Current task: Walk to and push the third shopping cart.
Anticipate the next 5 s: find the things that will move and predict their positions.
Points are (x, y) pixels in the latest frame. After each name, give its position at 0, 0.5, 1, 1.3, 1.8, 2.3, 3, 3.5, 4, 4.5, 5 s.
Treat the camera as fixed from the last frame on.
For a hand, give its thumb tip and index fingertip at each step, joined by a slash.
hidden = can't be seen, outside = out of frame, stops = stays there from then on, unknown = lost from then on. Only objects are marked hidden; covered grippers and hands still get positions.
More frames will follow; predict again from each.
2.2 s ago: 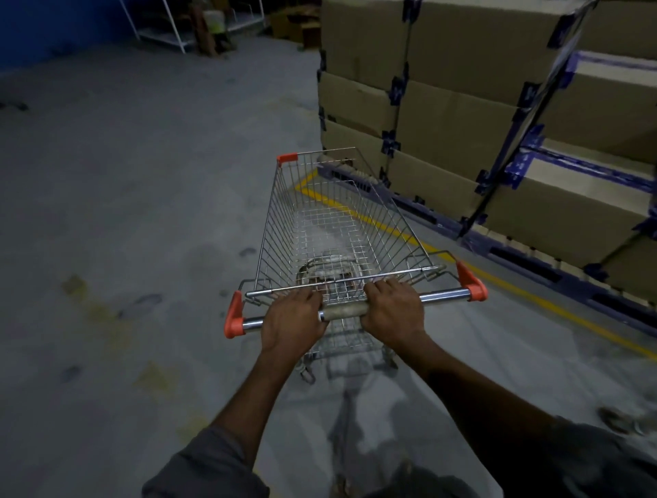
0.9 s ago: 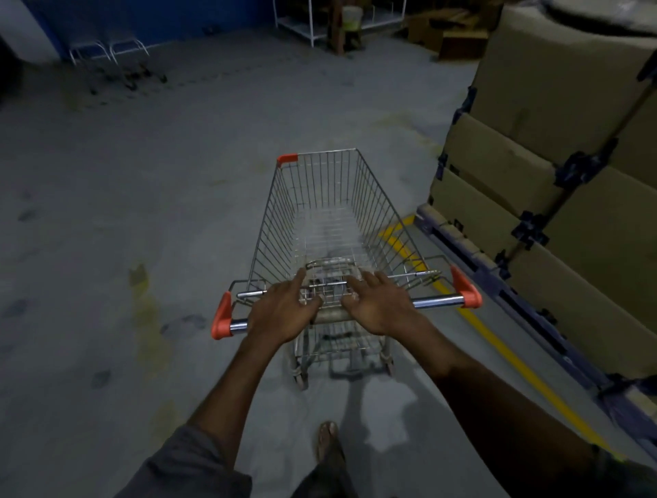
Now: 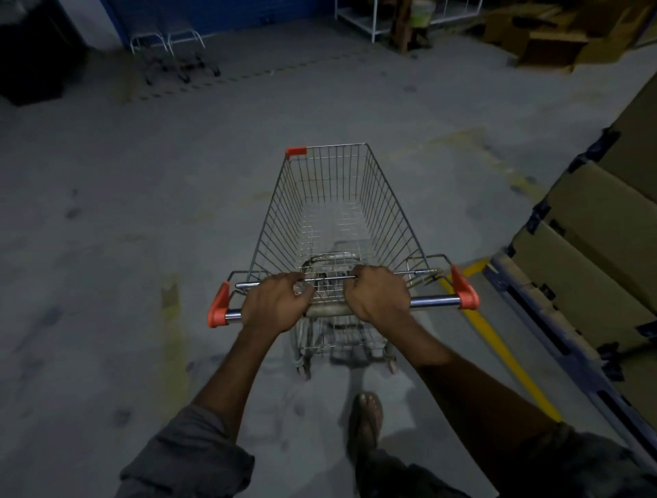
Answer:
shopping cart with one red front corner: (334, 234) (306, 153) (283, 110) (272, 84) (267, 55) (265, 35) (254, 17) outside outside outside outside
left hand: (310, 282)/(301, 274) (297, 193)/(287, 191) (275, 137)/(269, 144) (260, 112)/(253, 127) (251, 73)/(247, 86) (260, 74)/(252, 66) (249, 42)/(245, 44) (251, 29)/(249, 24) (248, 17)/(244, 17) (244, 9)/(241, 7) (244, 0)/outside
right hand: (348, 275)/(358, 284) (324, 180)/(333, 193) (295, 132)/(311, 150) (287, 110)/(295, 122) (271, 77)/(279, 82) (267, 68)/(276, 62) (268, 39)/(271, 40) (266, 25)/(268, 21) (261, 12)/(265, 14) (254, 6)/(258, 3) outside

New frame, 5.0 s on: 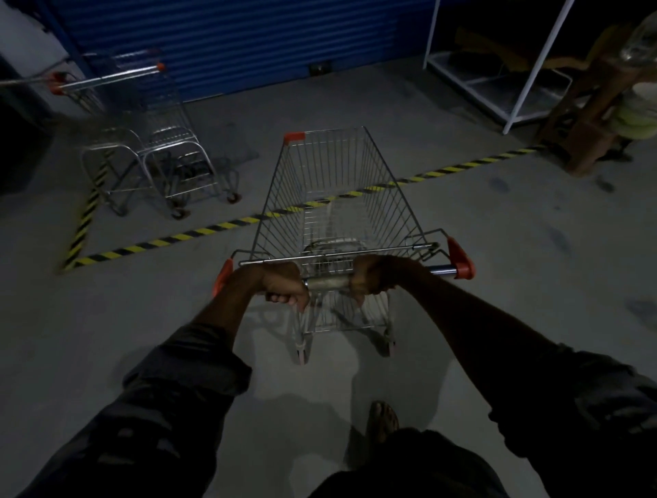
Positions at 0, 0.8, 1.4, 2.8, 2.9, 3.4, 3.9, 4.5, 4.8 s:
shopping cart with one red front corner: (333, 211) (308, 148) (289, 118) (239, 86) (239, 84) (238, 78) (237, 74) (233, 80) (233, 80)
left hand: (306, 306)/(295, 301) (286, 169)/(279, 160) (269, 109)/(265, 94) (206, 63)/(206, 62) (205, 60)/(205, 60) (200, 58)/(200, 62) (204, 68)/(194, 51) (210, 60)/(203, 47) (216, 55)/(210, 48)
right hand: (353, 289)/(362, 295) (332, 165)/(334, 155) (290, 109)/(291, 101) (224, 64)/(227, 62) (223, 62)/(227, 63) (219, 60)/(221, 55) (228, 66)/(225, 46) (230, 49)/(234, 44) (237, 51)/(242, 51)

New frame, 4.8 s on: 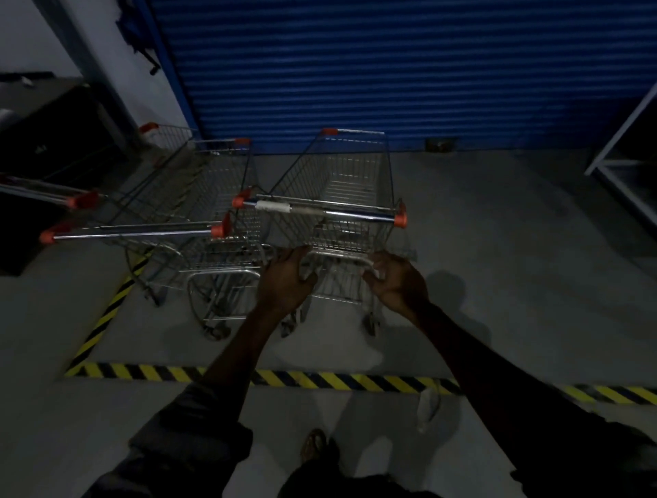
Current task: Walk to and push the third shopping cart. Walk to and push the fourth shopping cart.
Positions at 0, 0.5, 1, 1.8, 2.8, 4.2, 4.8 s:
left hand: (317, 277)/(309, 250) (360, 322)/(361, 310) (463, 483)/(472, 466) unknown
right hand: (363, 271)/(372, 261) (397, 333)/(408, 329) outside unknown

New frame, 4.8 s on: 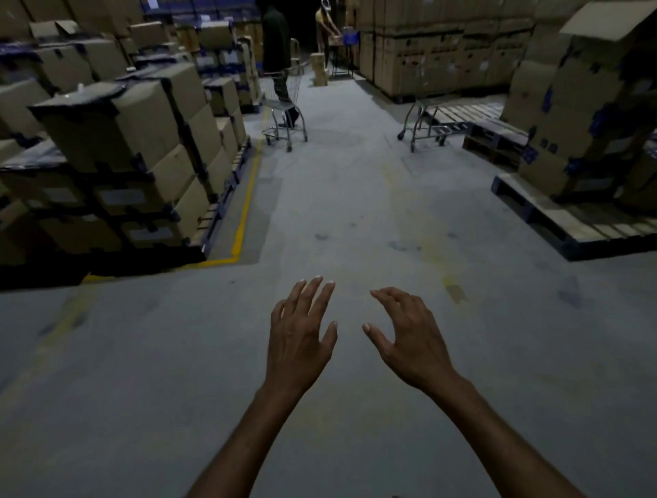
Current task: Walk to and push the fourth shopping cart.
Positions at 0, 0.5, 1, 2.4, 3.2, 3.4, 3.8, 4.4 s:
left hand: (334, 319)/(327, 277) (341, 215)/(334, 188) (343, 163)/(335, 136) (369, 94)/(367, 82) (377, 69)/(374, 59) (376, 67)/(373, 58) (371, 58)/(370, 53) (377, 54)/(376, 51)
right hand: (369, 320)/(377, 286) (366, 216)/(371, 190) (354, 165)/(361, 136) (375, 94)/(381, 81) (383, 68)/(387, 59) (381, 67)/(385, 58) (377, 58)/(381, 53) (382, 53)/(385, 51)

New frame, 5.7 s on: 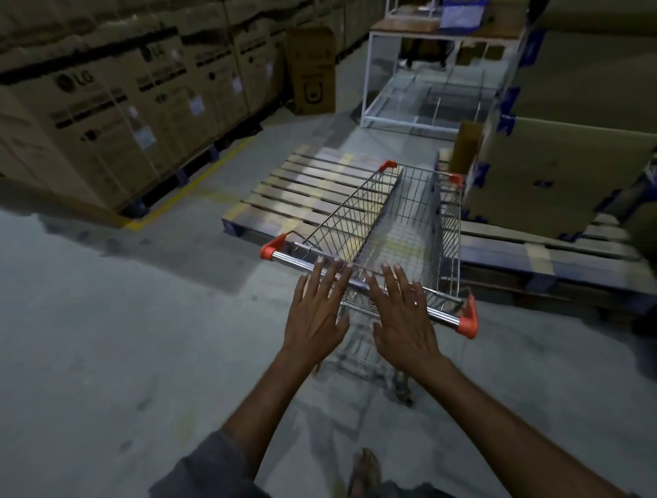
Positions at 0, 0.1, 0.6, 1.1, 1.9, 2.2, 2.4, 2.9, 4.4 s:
shopping cart with two red front corners: (390, 244) (390, 244) (393, 245) (399, 274) (453, 335) (493, 365) (521, 385) (592, 425) outside
left hand: (348, 311)/(344, 266) (347, 309)/(347, 265) (345, 312)/(349, 277) (358, 362)/(361, 345) outside/(458, 470) outside outside outside outside
right hand: (380, 329)/(376, 275) (379, 326)/(370, 274) (373, 323)/(369, 282) (380, 362)/(405, 363) outside outside outside outside outside

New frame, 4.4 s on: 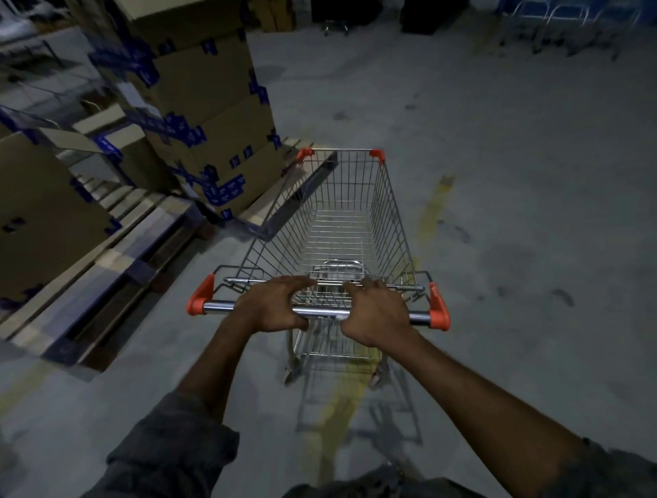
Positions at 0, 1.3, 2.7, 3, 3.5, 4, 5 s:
shopping cart with two red front corners: (334, 238) (448, 129) (554, 64) (570, 49) (606, 35) (645, 19) outside
left hand: (310, 327)/(315, 277) (418, 174)/(417, 168) (549, 81)/(537, 85) (565, 65)/(552, 72) (584, 52)/(570, 57) (621, 35)/(608, 40) outside
right hand: (339, 323)/(346, 285) (461, 187)/(467, 179) (554, 98)/(559, 86) (569, 80)/(574, 72) (597, 72)/(601, 69) (636, 49)/(637, 49) outside

